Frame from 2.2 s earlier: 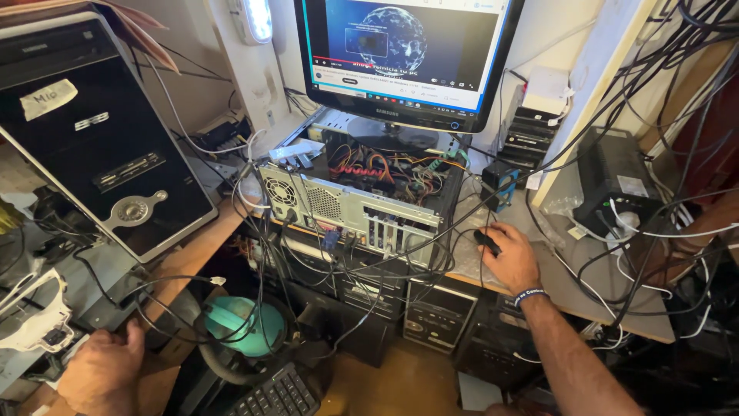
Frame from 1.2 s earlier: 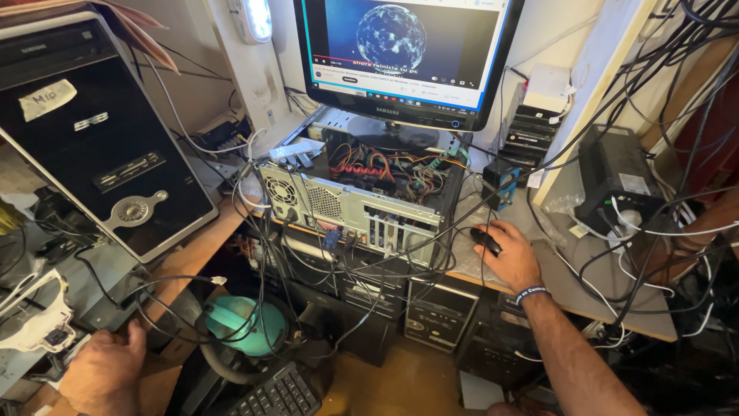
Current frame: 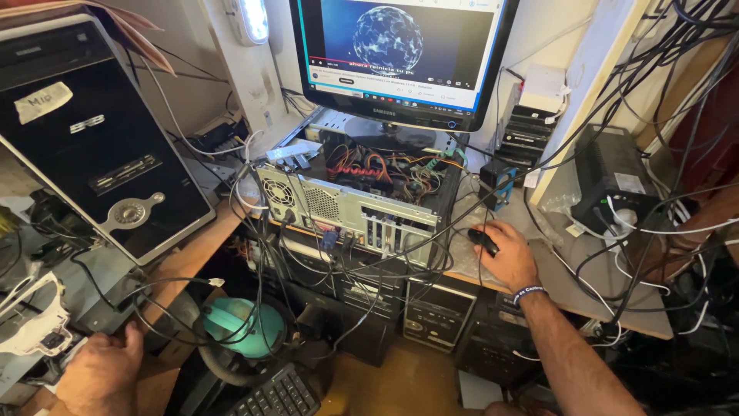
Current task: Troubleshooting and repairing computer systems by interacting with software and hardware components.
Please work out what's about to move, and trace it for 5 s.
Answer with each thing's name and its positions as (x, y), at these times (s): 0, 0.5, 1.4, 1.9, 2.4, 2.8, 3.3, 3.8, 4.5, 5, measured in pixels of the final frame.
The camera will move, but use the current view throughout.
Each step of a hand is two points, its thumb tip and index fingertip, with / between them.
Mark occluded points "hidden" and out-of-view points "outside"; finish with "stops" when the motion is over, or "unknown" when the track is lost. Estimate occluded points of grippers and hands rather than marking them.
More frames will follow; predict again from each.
left hand: (135, 325)/(119, 353) (135, 327)/(121, 351) (135, 328)/(123, 354) (135, 327)/(121, 353) (134, 327)/(122, 353) (136, 327)/(121, 354) (141, 322)/(119, 347) (144, 312)/(119, 335) (144, 320)/(122, 349) (141, 323)/(127, 345)
right hand: (480, 245)/(476, 227) (481, 247)/(476, 230) (480, 247)/(476, 233) (481, 249)/(477, 234) (487, 249)/(480, 232) (488, 248)/(481, 232) (489, 247)/(484, 227) (484, 238)/(481, 225) (487, 243)/(484, 222) (488, 245)/(490, 221)

